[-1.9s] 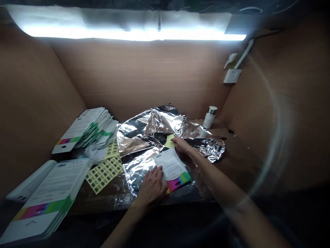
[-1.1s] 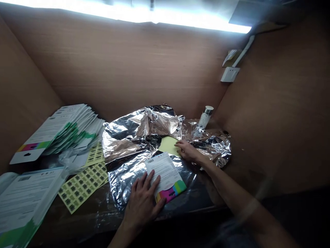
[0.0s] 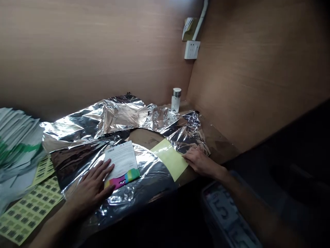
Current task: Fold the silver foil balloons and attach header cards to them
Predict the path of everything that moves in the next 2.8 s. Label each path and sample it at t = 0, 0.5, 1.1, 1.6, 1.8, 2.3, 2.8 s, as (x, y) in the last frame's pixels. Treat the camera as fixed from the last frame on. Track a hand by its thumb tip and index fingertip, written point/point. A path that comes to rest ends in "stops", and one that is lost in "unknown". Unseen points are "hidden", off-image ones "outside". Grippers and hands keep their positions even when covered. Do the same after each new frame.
white header card pack with rainbow stripe: (122, 165) (137, 163) (154, 161) (152, 162) (153, 162) (152, 163) (150, 162)
left hand: (113, 184)/(114, 166) (136, 180)/(132, 166) (152, 177)/(150, 163) (150, 175)/(149, 164) stops
right hand: (186, 159)/(182, 161) (185, 159)/(182, 161) (183, 156)/(183, 159) (181, 158)/(179, 159) (183, 158)/(181, 158) (186, 156)/(186, 158) (159, 170)/(159, 172)

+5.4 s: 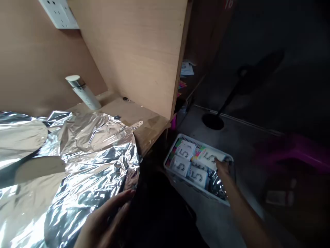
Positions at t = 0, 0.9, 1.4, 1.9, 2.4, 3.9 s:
silver foil balloon: (72, 176) (84, 176) (88, 169) (93, 141) (97, 132) (121, 132)
left hand: (131, 208)/(133, 194) (111, 225)/(98, 196) outside outside (74, 159)/(54, 152) outside

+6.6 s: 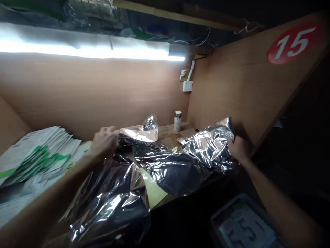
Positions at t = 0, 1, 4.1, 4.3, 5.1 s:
silver foil balloon: (178, 157) (173, 162) (177, 146) (176, 150) (178, 147)
left hand: (126, 141)/(129, 139) (182, 169)/(183, 168) (168, 147)/(165, 154) (167, 146)/(161, 141) (181, 163)/(178, 151)
right hand: (227, 140)/(227, 141) (210, 156)/(204, 148) (198, 143)/(199, 134) (187, 150)/(190, 146) unknown

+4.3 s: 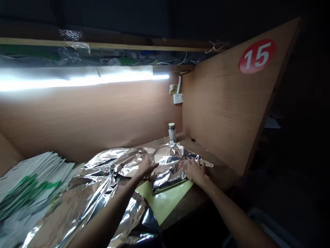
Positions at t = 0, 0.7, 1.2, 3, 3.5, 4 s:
silver foil balloon: (171, 165) (173, 161) (177, 154) (181, 177) (183, 179) (190, 174)
left hand: (161, 162)/(155, 157) (178, 179)/(174, 166) (156, 163)/(160, 155) (174, 189)/(180, 177) (172, 202)/(175, 193) (179, 171)/(178, 165)

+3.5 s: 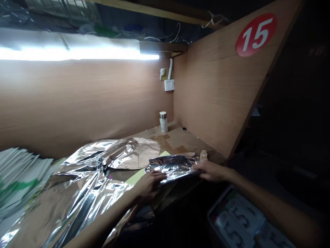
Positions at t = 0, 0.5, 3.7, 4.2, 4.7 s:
silver foil balloon: (174, 167) (181, 161) outside (127, 236) (120, 236)
left hand: (165, 188)/(167, 180) (171, 159)/(170, 154) unknown
right hand: (198, 175)/(190, 174) (190, 155)/(193, 158) (103, 237)/(105, 234) (129, 242)/(119, 238) (130, 233)/(120, 239)

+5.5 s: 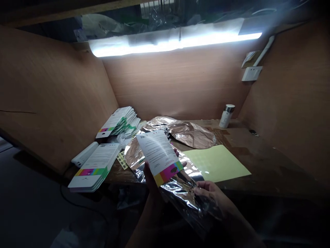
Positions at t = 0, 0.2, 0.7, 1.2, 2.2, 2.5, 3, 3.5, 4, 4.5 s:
silver foil balloon: (186, 193) (190, 195) (176, 186) hidden hidden hidden hidden hidden hidden hidden
white header card pack with rainbow stripe: (160, 157) (167, 161) (169, 162) (169, 163) (171, 165) (170, 165) stops
left hand: (150, 161)/(169, 150) (157, 165)/(173, 152) (162, 163)/(181, 158) (159, 165)/(181, 159) (173, 190)/(168, 183) (168, 177)/(166, 187) (167, 173)/(167, 176) (167, 174)/(170, 167) stops
right hand: (194, 188)/(194, 189) (190, 177)/(188, 182) (182, 189)/(170, 184) (166, 227)/(166, 184) (181, 184)/(178, 184) (179, 175)/(182, 174) (180, 170)/(180, 167) (219, 168)/(211, 168) (218, 171)/(213, 170) (203, 164)/(205, 168)

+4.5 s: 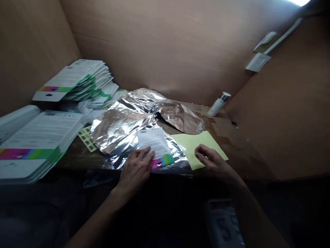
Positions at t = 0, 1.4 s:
white header card pack with rainbow stripe: (155, 147) (160, 173)
left hand: (150, 161)/(155, 153) (149, 178)/(155, 163)
right hand: (195, 154)/(197, 158) (193, 178)/(194, 166)

